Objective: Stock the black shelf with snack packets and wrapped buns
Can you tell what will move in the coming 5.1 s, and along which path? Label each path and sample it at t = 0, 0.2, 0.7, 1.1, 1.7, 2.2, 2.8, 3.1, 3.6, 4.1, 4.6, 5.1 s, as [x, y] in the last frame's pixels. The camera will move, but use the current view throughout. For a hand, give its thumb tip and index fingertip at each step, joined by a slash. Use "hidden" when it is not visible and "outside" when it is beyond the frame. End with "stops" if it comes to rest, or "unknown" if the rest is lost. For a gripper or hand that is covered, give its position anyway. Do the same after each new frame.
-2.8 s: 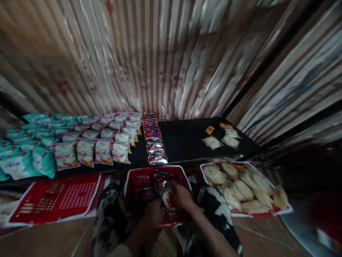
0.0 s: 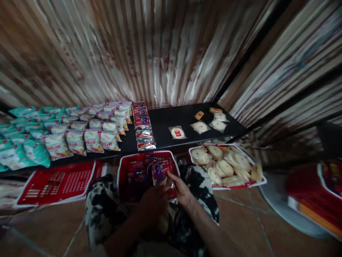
red and silver snack packet: [164, 178] [169, 178] [155, 165] [146, 132] [150, 111] [143, 108] [141, 106] stops
left hand: [165, 202]/[172, 197] [164, 201]/[167, 193] [151, 157]/[155, 155] [146, 134]/[147, 132] [147, 119]/[146, 113] [143, 117]/[143, 113] [142, 116]/[144, 113] [142, 116]/[142, 113] [143, 117]/[141, 113] [143, 116]/[142, 113] [146, 121]/[147, 116] [146, 173]/[148, 170]

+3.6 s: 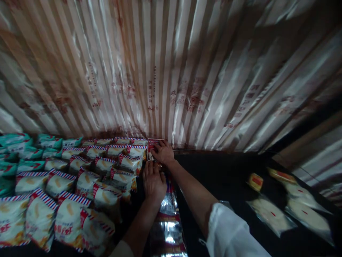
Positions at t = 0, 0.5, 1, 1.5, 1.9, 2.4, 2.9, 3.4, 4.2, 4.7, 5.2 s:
red and silver snack packet: hidden hidden hidden hidden outside outside outside outside [165, 180] [158, 163] [157, 162]
left hand: [160, 173]/[158, 164] [161, 172]/[159, 164] [169, 193]/[171, 182] outside outside outside outside outside [162, 199]/[158, 184] [157, 180]/[156, 172] [157, 182]/[155, 175]
right hand: [152, 150]/[154, 145] [148, 149]/[151, 145] [168, 162]/[165, 155] outside outside outside outside outside [176, 185]/[173, 175] [167, 169]/[166, 162] [167, 170]/[165, 166]

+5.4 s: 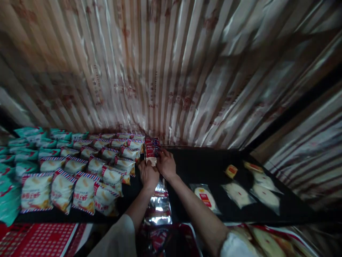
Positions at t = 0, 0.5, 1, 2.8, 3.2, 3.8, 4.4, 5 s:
red and silver snack packet: hidden hidden hidden outside outside outside outside [188, 228]
left hand: [152, 167]/[151, 163] [153, 168]/[151, 161] [152, 186]/[156, 180] outside/[161, 254] outside outside outside/[160, 251] [161, 237]/[161, 224]
right hand: [159, 158]/[158, 153] [148, 155]/[148, 150] [158, 165]/[155, 159] [173, 253]/[167, 239] outside outside outside/[169, 255] [192, 240]/[182, 231]

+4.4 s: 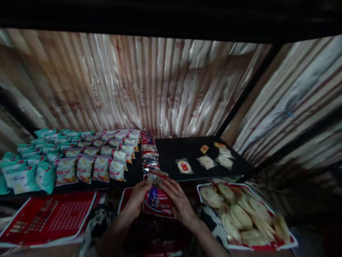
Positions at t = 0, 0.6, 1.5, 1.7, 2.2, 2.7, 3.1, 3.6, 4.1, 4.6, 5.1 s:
red and silver snack packet: [158, 196] [169, 171] [160, 165] [160, 162] [152, 152] [150, 152] [148, 149] [149, 146] [149, 145] [150, 150] [149, 149]
left hand: [155, 184]/[155, 185] [154, 174]/[155, 174] [161, 177]/[161, 169] [155, 170]/[150, 162] [148, 159]/[147, 154] [147, 161]/[148, 156] [147, 160]/[147, 155] [148, 160]/[149, 156] [151, 156]/[152, 155] [152, 154]/[152, 154] [152, 154]/[152, 149]
right hand: [165, 203]/[159, 185] [170, 173]/[167, 175] [168, 164]/[163, 166] [165, 159]/[163, 163] [158, 153]/[157, 148] [154, 153]/[154, 149] [144, 150]/[144, 145] [145, 148]/[144, 146] [145, 148]/[143, 146] [155, 144]/[155, 141] [156, 148]/[155, 145]

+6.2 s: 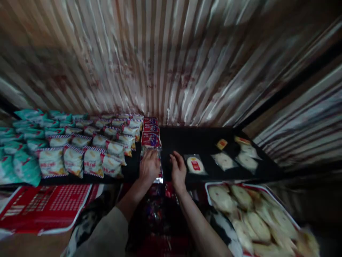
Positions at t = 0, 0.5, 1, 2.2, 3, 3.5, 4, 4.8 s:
red and silver snack packet: [151, 143] [151, 143] [151, 143] [151, 143] [151, 143] [151, 143] [151, 143] [164, 149]
red and silver snack packet: hidden [151, 211] [158, 207] [164, 216] [170, 185] [175, 200] [175, 202] [178, 209]
left hand: [157, 159]/[160, 154] [144, 221]/[144, 215] unknown
right hand: [174, 158]/[174, 153] [159, 210]/[157, 203] [166, 201]/[164, 194] [174, 226]/[170, 213] [178, 187]/[177, 177] [181, 199]/[180, 189] [183, 200]/[179, 190] [186, 206]/[181, 196]

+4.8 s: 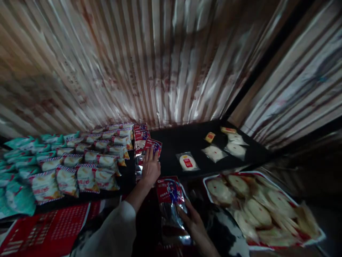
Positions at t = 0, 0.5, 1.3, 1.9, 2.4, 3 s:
red and silver snack packet: [152, 152] [164, 162] [152, 159] stops
red and silver snack packet: [173, 209] [172, 212] [171, 177] [143, 167] [144, 164] [145, 164]
left hand: [158, 163]/[157, 151] [157, 159]/[159, 154] [136, 162]/[140, 154] [135, 177]/[134, 169] [137, 179]/[139, 173] [142, 181]/[141, 172]
right hand: [179, 204]/[175, 195] [179, 207]/[174, 197] [177, 175]/[176, 166] [149, 164]/[152, 154] [160, 172]/[158, 165] [147, 161]/[147, 153]

